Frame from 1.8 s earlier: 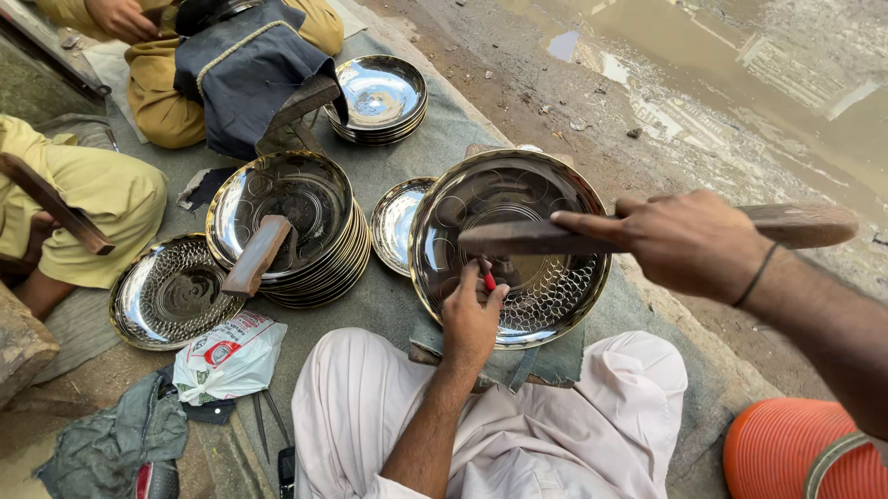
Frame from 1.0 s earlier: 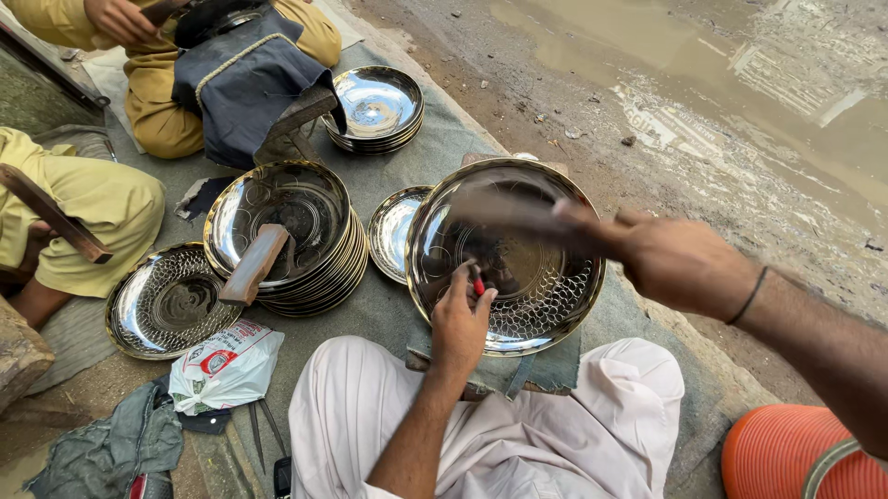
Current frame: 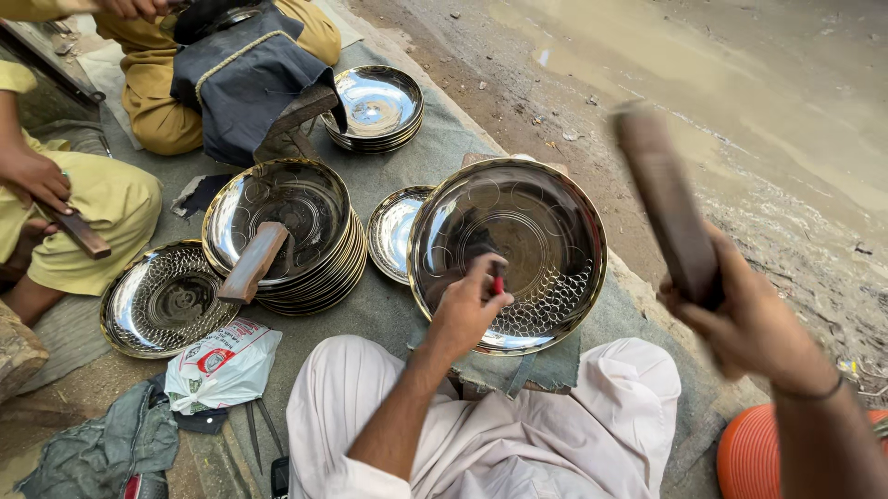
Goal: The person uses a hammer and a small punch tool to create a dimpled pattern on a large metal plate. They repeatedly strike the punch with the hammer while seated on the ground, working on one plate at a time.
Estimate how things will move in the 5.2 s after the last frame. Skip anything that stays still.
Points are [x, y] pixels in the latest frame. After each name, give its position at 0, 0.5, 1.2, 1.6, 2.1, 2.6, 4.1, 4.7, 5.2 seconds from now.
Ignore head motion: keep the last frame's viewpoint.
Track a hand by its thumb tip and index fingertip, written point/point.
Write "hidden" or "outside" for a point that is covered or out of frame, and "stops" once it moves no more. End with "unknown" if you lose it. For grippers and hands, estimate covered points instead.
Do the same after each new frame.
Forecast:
long dark wooden mallet stick: [680, 229] [624, 356] [655, 247] [662, 389] [709, 383] [672, 266] [664, 407] [673, 295] [645, 256]
small red-handled punch: [497, 283] [536, 307] [476, 278] [544, 263] [570, 281] [541, 266] [578, 313] [543, 273] [508, 286]
left hand: [509, 300]/[499, 267] [530, 323]/[550, 297] [487, 288]/[473, 253] [548, 281]/[548, 242] [570, 298]/[587, 258] [548, 280]/[539, 247] [566, 320]/[602, 309] [550, 288]/[546, 246] [526, 291]/[502, 269]
right hand: [666, 295]/[672, 217] [621, 397]/[647, 348] [615, 280]/[656, 234] [636, 409]/[657, 375] [675, 395]/[720, 351] [696, 297]/[644, 242] [636, 449]/[677, 393] [686, 314]/[661, 250] [634, 257]/[570, 238]

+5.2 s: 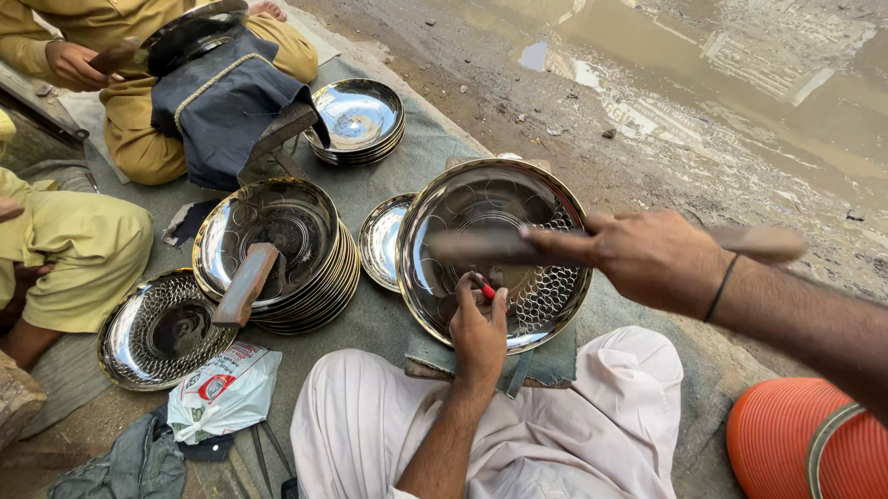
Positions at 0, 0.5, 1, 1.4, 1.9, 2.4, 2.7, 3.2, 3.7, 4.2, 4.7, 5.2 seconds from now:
long dark wooden mallet stick: [610, 247] [640, 257] [643, 366] [664, 337] [631, 245] [610, 253] [627, 243] [654, 316] [644, 349] [583, 231] [636, 249] [640, 300]
small red-handled punch: [486, 288] [523, 271] [555, 302] [549, 295] [497, 282] [483, 299] [517, 279] [539, 288] [544, 301] [495, 289] [515, 283] [525, 289]
left hand: [503, 292]/[478, 272] [532, 287]/[523, 247] [540, 317]/[572, 294] [539, 308]/[565, 279] [510, 292]/[490, 264] [498, 298]/[475, 284] [526, 293]/[513, 254] [545, 301]/[549, 262] [546, 318]/[566, 281] [509, 299]/[486, 266] [525, 300]/[511, 263] [535, 305]/[528, 264]
right hand: [600, 249]/[537, 236] [658, 291]/[625, 225] [655, 424]/[682, 354] [652, 389]/[672, 324] [627, 253]/[560, 213] [590, 259]/[523, 249] [633, 246]/[583, 213] [662, 355]/[657, 274] [659, 395]/[668, 331] [612, 240]/[548, 224] [641, 254]/[590, 221] [654, 327]/[636, 259]

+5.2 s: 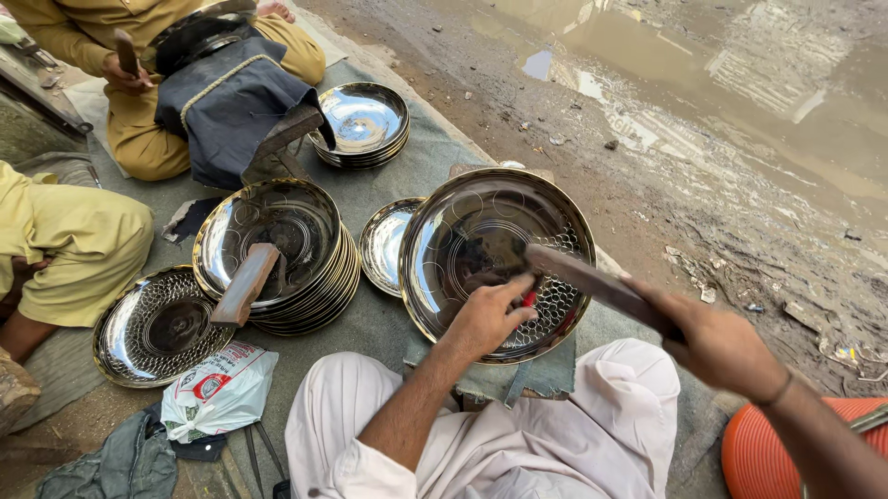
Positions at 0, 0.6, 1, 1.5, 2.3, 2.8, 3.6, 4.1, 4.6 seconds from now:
long dark wooden mallet stick: [645, 309] [653, 385] [641, 271] [623, 262] [648, 359] [623, 403] [603, 263] [642, 351] [643, 371]
small red-handled punch: [530, 295] [556, 326] [513, 291] [482, 308] [537, 319] [548, 339] [484, 304] [530, 318] [503, 274]
left hand: [540, 311]/[534, 270] [544, 345]/[578, 318] [520, 310]/[511, 270] [502, 316]/[481, 304] [538, 341]/[556, 299] [536, 360]/[568, 331] [503, 319]/[482, 292] [533, 342]/[548, 295] [506, 297]/[510, 253]
right hand: [658, 337]/[642, 268] [645, 433]/[675, 374] [638, 309]/[631, 233] [629, 264]/[565, 244] [661, 415]/[666, 341] [638, 446]/[666, 396] [598, 275]/[547, 243] [646, 403]/[655, 334] [619, 412]/[657, 369]

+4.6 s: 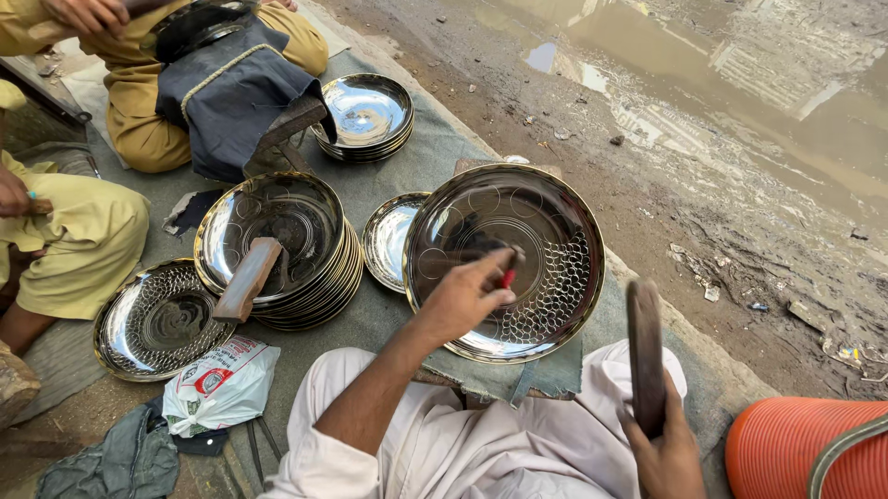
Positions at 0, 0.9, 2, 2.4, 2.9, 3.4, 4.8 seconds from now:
long dark wooden mallet stick: [647, 374] [656, 313] [620, 299] [593, 292] [626, 329] [601, 363] [616, 401]
small red-handled punch: [508, 274] [537, 292] [497, 288] [496, 290] [510, 311] [505, 313] [510, 307]
left hand: [511, 298]/[515, 254] [528, 309]/[553, 276] [499, 310]/[498, 264] [502, 308]/[500, 264] [502, 337]/[519, 292] [503, 334]/[524, 293] [512, 323]/[527, 288]
right hand: [622, 415]/[660, 372] [616, 342]/[644, 303] [621, 323]/[603, 256] [603, 317]/[591, 249] [614, 381]/[628, 326] [612, 415]/[616, 346] [613, 454]/[636, 391]

